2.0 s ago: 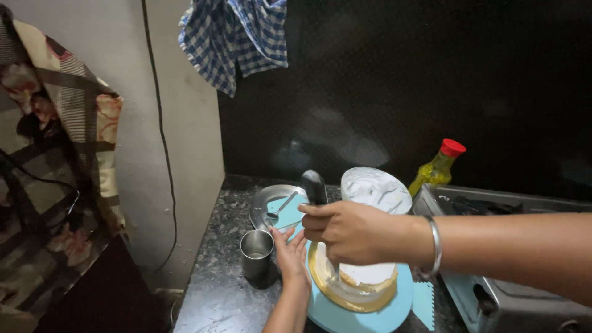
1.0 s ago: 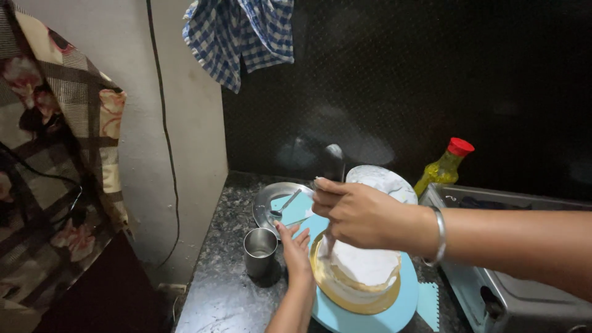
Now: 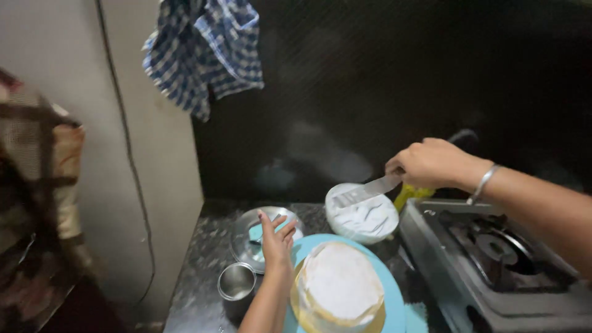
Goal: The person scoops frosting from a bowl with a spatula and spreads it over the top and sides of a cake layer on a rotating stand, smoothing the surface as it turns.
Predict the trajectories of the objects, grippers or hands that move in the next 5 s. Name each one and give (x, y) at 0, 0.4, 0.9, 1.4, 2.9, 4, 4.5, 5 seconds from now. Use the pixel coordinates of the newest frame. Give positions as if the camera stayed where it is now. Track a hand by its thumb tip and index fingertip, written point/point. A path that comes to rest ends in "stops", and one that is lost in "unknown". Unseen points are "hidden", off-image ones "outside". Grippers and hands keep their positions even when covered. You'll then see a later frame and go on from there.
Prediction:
black-handled icing spatula: (381, 186) (392, 195) (381, 198) (397, 199) (296, 288) (295, 284) (348, 270) (411, 230)
light blue cake turntable: (344, 300) (344, 300) (344, 300) (344, 300) (352, 310) (349, 314) (347, 309) (336, 291)
left hand: (260, 217)/(285, 216) (308, 173)/(317, 188) (321, 170)/(325, 190) (300, 172)/(308, 187) (253, 278)/(275, 263) (246, 272)/(275, 258) (253, 267)/(281, 255) (261, 260)/(286, 252)
right hand: (407, 178)/(394, 173) (405, 190)/(404, 189) (389, 195)/(387, 197) (397, 196)/(395, 203) (312, 291)/(326, 279) (311, 290)/(305, 268) (380, 259)/(358, 255) (425, 231)/(425, 247)

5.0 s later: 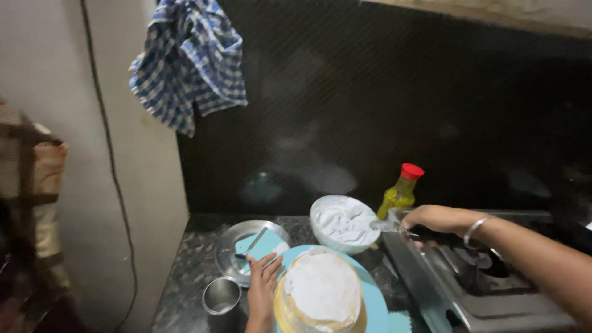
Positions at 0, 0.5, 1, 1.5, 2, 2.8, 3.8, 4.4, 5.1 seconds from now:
black-handled icing spatula: (393, 226) (398, 250) (399, 214) (380, 206) (355, 223) (376, 217) (333, 220) (283, 266) (266, 281)
left hand: (249, 262)/(274, 255) (248, 260)/(272, 259) (250, 263)/(274, 259) (244, 269)/(269, 264) (240, 269)/(266, 265) (241, 266)/(265, 259) (231, 285)/(252, 272) (235, 291)/(257, 276) (230, 287)/(256, 271)
right hand: (406, 226)/(407, 242) (402, 244)/(405, 254) (406, 211)/(413, 212) (389, 202)/(389, 205) (361, 221)/(359, 222) (385, 214)/(379, 213) (358, 213)/(344, 213) (295, 261)/(303, 257) (279, 282)/(288, 263)

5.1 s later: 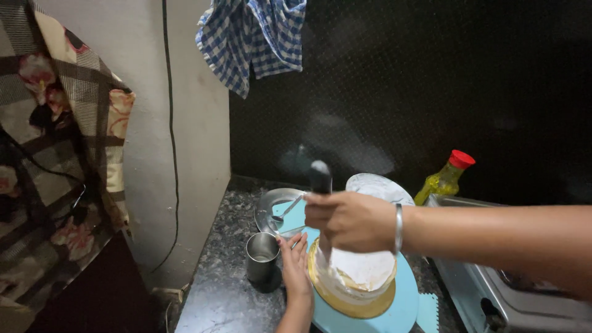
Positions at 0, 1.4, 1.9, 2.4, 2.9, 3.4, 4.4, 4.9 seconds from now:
black-handled icing spatula: (325, 239) (330, 249) (332, 254) (384, 239) (381, 263) (377, 266) (366, 250) (396, 250)
frosted cake on gold board: (356, 272) (355, 275) (353, 281) (349, 278) (341, 269) (339, 272) (336, 275) (334, 271)
light blue cake turntable: (361, 289) (358, 298) (356, 302) (350, 292) (341, 279) (340, 283) (338, 290) (334, 284)
left hand: (277, 244)/(299, 234) (286, 225)/(311, 224) (289, 220)/(312, 221) (292, 217)/(314, 220) (290, 227)/(304, 225) (286, 226)/(301, 226) (283, 229)/(294, 232) (289, 234)/(297, 233)
right hand: (339, 241)/(347, 225) (351, 251)/(346, 232) (349, 262)/(342, 241) (430, 242)/(395, 236) (429, 284)/(393, 268) (422, 285)/(386, 270) (394, 273)/(369, 250) (422, 275)/(403, 254)

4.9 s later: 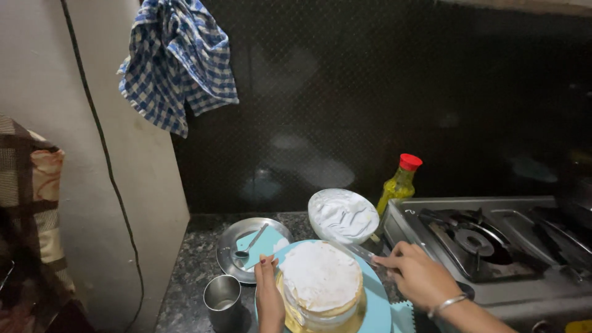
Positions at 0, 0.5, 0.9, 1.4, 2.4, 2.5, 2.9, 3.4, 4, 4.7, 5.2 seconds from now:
black-handled icing spatula: (366, 255) (350, 267) (358, 278) (350, 299) (344, 266) (348, 262) (342, 270) (351, 255) (382, 213) (374, 215) (363, 243)
frosted cake on gold board: (321, 284) (321, 284) (318, 282) (322, 281) (327, 283) (327, 282) (327, 284) (329, 283) (336, 279) stops
light blue cake turntable: (324, 297) (329, 296) (330, 294) (327, 296) (324, 294) (325, 293) (323, 294) (322, 291) (333, 279) stops
left hand: (261, 261)/(271, 256) (262, 263)/(270, 259) (259, 268)/(268, 265) (259, 269)/(268, 262) (258, 256)/(261, 252) (254, 261)/(262, 260) (262, 255)/(265, 252) (265, 246)/(271, 249) (287, 193)/(296, 205) (302, 184)/(305, 202) (268, 228)/(280, 229)
right hand: (393, 275)/(373, 258) (382, 284)/(358, 270) (393, 298)/(373, 284) (390, 324)/(367, 311) (374, 281)/(353, 267) (377, 276)/(357, 263) (377, 283)/(350, 272) (380, 270)/(360, 255) (393, 208)/(390, 207) (372, 213)/(368, 218) (397, 243)/(379, 240)

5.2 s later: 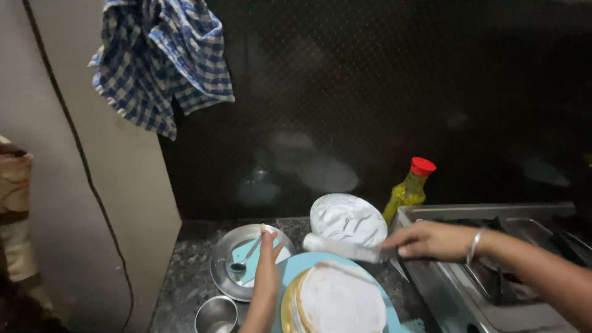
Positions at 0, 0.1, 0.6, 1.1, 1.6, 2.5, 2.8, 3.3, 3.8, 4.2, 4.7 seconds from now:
black-handled icing spatula: (364, 253) (356, 285) (363, 301) (369, 312) (352, 313) (333, 298) (351, 289) (342, 300) (354, 322) (378, 225) (357, 201)
frosted cake on gold board: (337, 300) (338, 309) (334, 313) (335, 307) (331, 304) (330, 312) (331, 312) (332, 311) (330, 307) (329, 294) (329, 294)
light blue cake turntable: (335, 306) (333, 317) (327, 328) (326, 319) (324, 316) (321, 323) (323, 323) (323, 324) (321, 319) (324, 295) (324, 295)
left hand: (263, 235)/(275, 234) (256, 265)/(267, 255) (257, 296)/(270, 281) (259, 292)/(271, 279) (259, 291)/(270, 278) (253, 284)/(265, 274) (255, 286)/(267, 274) (254, 285)/(268, 274) (251, 286)/(267, 273) (252, 241)/(268, 235) (284, 194)/(292, 212)
right hand: (401, 254)/(382, 250) (403, 295)/(365, 288) (408, 326)/(376, 308) outside/(386, 325) outside/(362, 319) (374, 301)/(345, 299) (392, 305)/(360, 290) (383, 317)/(350, 301) outside/(365, 325) (407, 229)/(394, 218) (378, 195)/(370, 196)

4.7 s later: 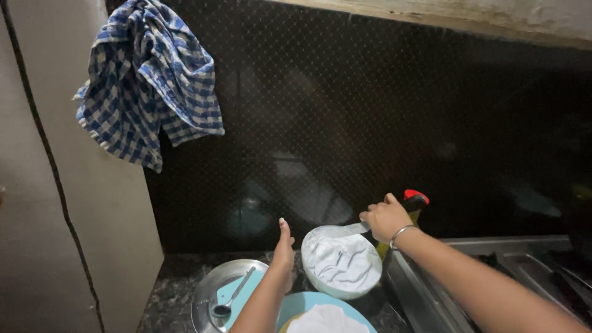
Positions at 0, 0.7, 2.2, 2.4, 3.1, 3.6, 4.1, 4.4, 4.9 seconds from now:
black-handled icing spatula: (355, 228) (355, 247) outside outside outside outside outside outside outside
frosted cake on gold board: (327, 321) (327, 321) outside outside outside outside outside stops
light blue cake turntable: (322, 320) (322, 320) outside outside outside outside outside outside outside
left hand: (283, 222)/(290, 239) (291, 218)/(301, 237) outside/(263, 326) outside/(263, 328) outside/(267, 326) outside/(265, 319) outside outside/(260, 328) outside/(258, 328)
right hand: (376, 223)/(368, 224) (362, 248)/(359, 247) outside/(308, 325) outside outside outside outside outside outside/(318, 325)

